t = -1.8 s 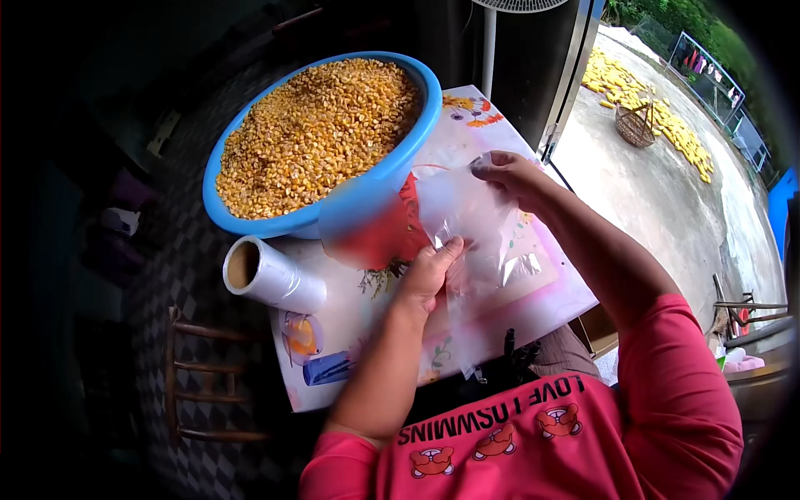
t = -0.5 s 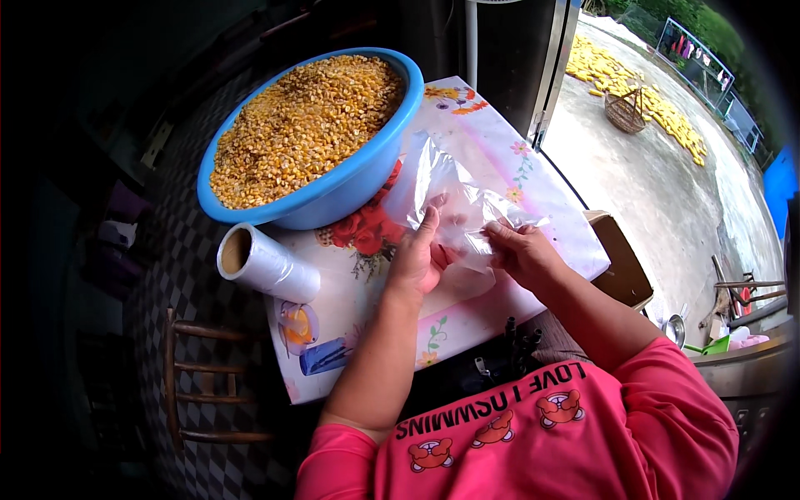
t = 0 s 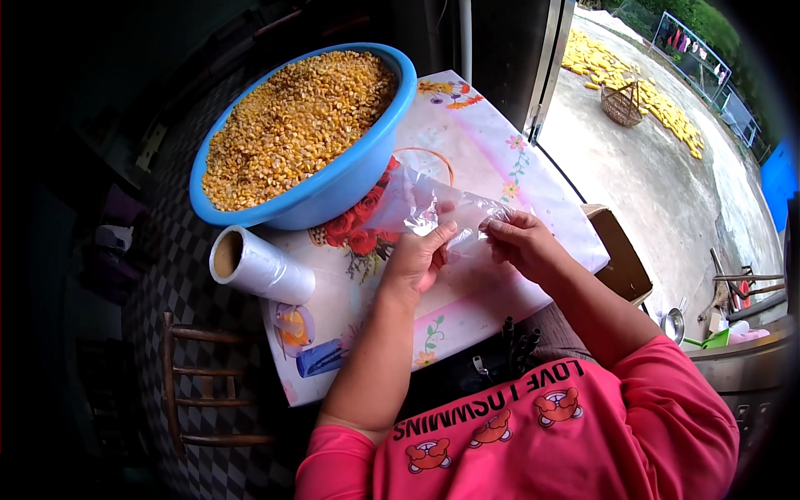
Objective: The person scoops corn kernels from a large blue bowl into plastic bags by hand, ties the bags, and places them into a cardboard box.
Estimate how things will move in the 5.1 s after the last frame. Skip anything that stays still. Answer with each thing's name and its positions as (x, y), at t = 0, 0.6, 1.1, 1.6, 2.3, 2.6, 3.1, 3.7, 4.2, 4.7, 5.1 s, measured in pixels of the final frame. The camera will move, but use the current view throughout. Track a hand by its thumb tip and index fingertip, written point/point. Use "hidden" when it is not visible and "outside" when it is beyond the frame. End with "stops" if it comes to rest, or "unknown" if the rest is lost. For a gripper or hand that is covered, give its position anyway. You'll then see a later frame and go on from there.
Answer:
clear plastic bag: (435, 210) (434, 209) (436, 209) (438, 208) (458, 214) (455, 222) (449, 223) (467, 235) (464, 232) (471, 263) (452, 259)
left hand: (454, 220)/(450, 204) (447, 219)/(444, 204) (446, 219)/(442, 206) (442, 218)/(441, 209) (430, 213)/(425, 214) (405, 215)/(386, 213) (494, 251)/(483, 253) (422, 257)/(418, 265) (373, 281)/(360, 278) (406, 237)/(407, 235) (365, 269)/(373, 274)
right hand: (491, 218)/(487, 225) (491, 213)/(494, 228) (494, 212)/(500, 230) (495, 213)/(503, 229) (503, 203)/(504, 218) (505, 199)/(495, 214) (486, 219)/(484, 235) (501, 226)/(496, 223) (500, 170)/(507, 177) (482, 223)/(492, 223) (509, 211)/(503, 204)

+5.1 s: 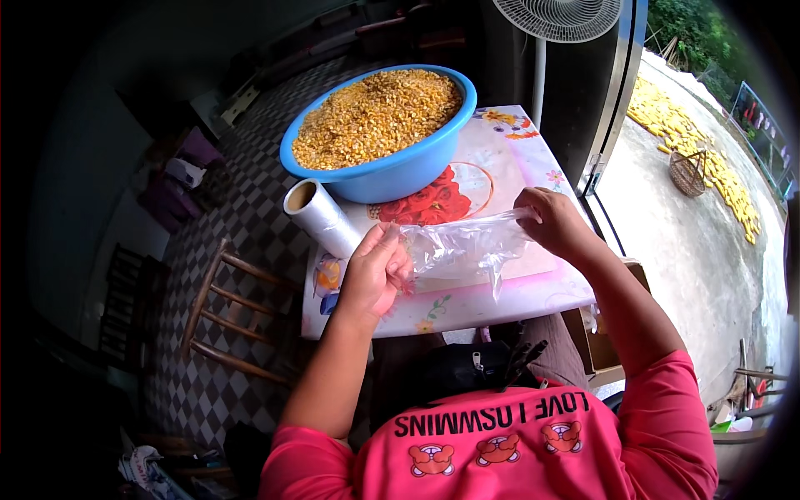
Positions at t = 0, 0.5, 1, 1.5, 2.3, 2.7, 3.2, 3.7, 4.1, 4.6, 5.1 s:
clear plastic bag: (465, 245) (468, 254) (467, 271) (466, 265) (466, 248) (480, 236) (487, 242) (484, 218) (477, 216) (447, 223) (460, 214)
left hand: (397, 231)/(401, 235) (376, 263)/(408, 273) (357, 343)/(397, 295) (375, 319)/(360, 267) (399, 254)/(385, 230) (398, 246)/(407, 234) (436, 251)/(433, 243) (430, 201)/(429, 204) (427, 201)/(433, 207) (429, 199)/(430, 206) (425, 198)/(435, 200)
right hand: (523, 223)/(520, 217) (532, 219)/(531, 209) (570, 242)/(562, 226) (547, 227)/(532, 219) (540, 210)/(538, 200) (543, 201)/(538, 202) (539, 197)/(537, 210) (544, 180)/(540, 176) (408, 144)/(408, 131) (364, 153)/(376, 149) (407, 149)/(416, 156)

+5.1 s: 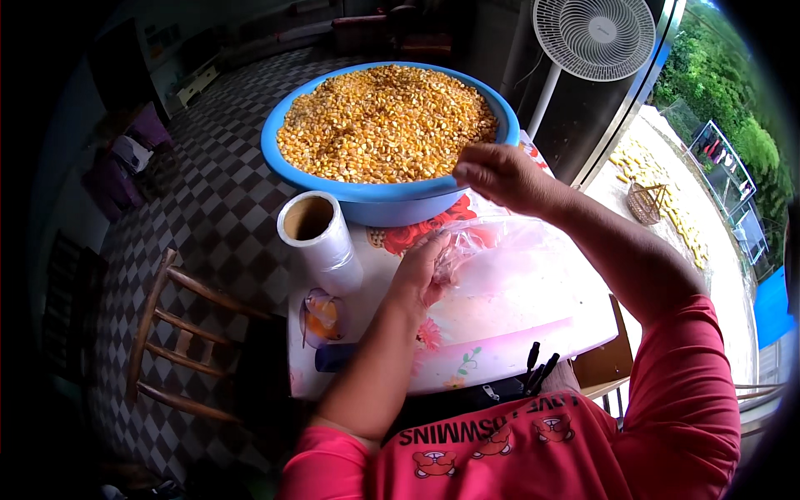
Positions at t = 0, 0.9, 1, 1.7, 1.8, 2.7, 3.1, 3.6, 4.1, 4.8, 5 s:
clear plastic bag: (488, 252) (479, 248) (478, 244) (492, 252) (487, 247) (481, 246) (482, 245) (471, 259) (477, 252) (469, 246) (472, 252)
handful of yellow corn kernels: hidden (510, 219) (508, 214) hidden hidden (508, 253) (496, 259) (479, 267) (478, 261) (480, 266) (480, 267)
left hand: (449, 229)/(457, 231) (454, 235)/(474, 234) (458, 236)/(476, 236) (447, 232)/(465, 225) (444, 232)/(460, 224) (446, 229)/(459, 223) (449, 228)/(453, 231) (432, 229)/(441, 228) (432, 222)/(443, 215) (422, 219)/(438, 212) (430, 220)/(441, 216)
right hand: (457, 173)/(458, 181) (506, 202)/(503, 208) (503, 202)/(501, 206) (521, 249)/(510, 239) (517, 239)/(506, 230) (398, 160)/(403, 158) (473, 171)/(481, 167) (448, 255)/(444, 256) (464, 222)/(452, 221) (468, 282)/(463, 287) (484, 213)/(475, 216)

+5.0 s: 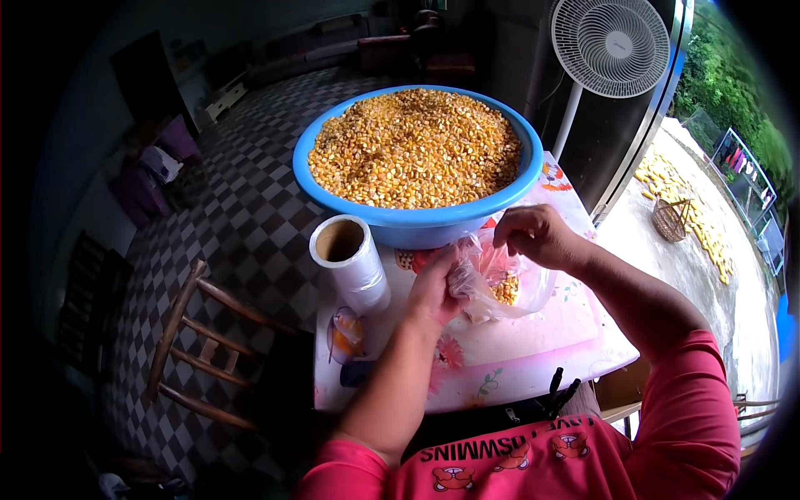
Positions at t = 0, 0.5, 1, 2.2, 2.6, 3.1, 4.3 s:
clear plastic bag: (498, 275) (504, 274) (506, 275) (500, 273) (502, 272) (512, 270) (523, 269)
left hand: (457, 244)/(468, 241) (466, 246)/(481, 246) (468, 245)/(477, 240) (467, 253)/(480, 238) (469, 259)/(478, 240) (471, 257)/(484, 244) (473, 251)/(492, 247)
right hand: (509, 238)/(500, 241) (437, 190)/(448, 187) (465, 158)/(466, 170) (524, 220)/(522, 213) (538, 229)/(526, 236) (567, 215)/(559, 213) (491, 159)/(493, 154)

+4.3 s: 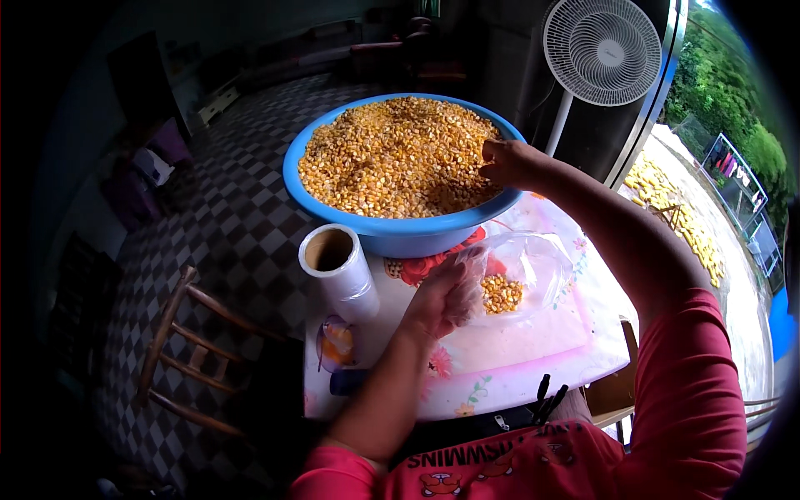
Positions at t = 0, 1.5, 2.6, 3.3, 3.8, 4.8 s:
right hand: (482, 167)/(484, 162) (505, 246)/(514, 243) (475, 168)/(486, 164) (454, 147)/(454, 154) (504, 243)/(509, 238) (493, 202)/(493, 203)

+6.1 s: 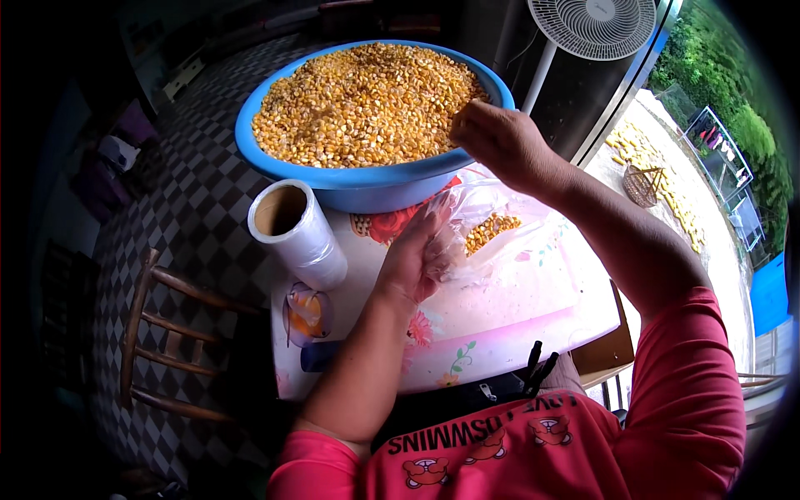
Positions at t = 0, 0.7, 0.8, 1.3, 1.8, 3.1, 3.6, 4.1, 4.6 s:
clear plastic bag: (485, 229) (477, 237) (484, 236) (490, 234) (479, 215) (491, 242) stops
handful of yellow corn kernels: (490, 231) (483, 239) (493, 235) (498, 233) (481, 246) (500, 248) (500, 246) (497, 252) (498, 243)
left hand: (436, 210)/(448, 201) (431, 212)/(447, 199) (434, 216)/(450, 198) (445, 222)/(463, 201) (453, 223)/(454, 197) (455, 230)/(462, 217) (450, 217)/(456, 221) (449, 222)/(460, 212) (449, 216)/(463, 202)
right hand: (456, 136)/(462, 135) (499, 230)/(505, 226) (508, 205)/(504, 205) (519, 202)/(508, 202) (495, 258)/(482, 241) (340, 162)/(346, 159) (463, 99)/(462, 104) (486, 222)/(486, 221) (508, 225)/(496, 218)

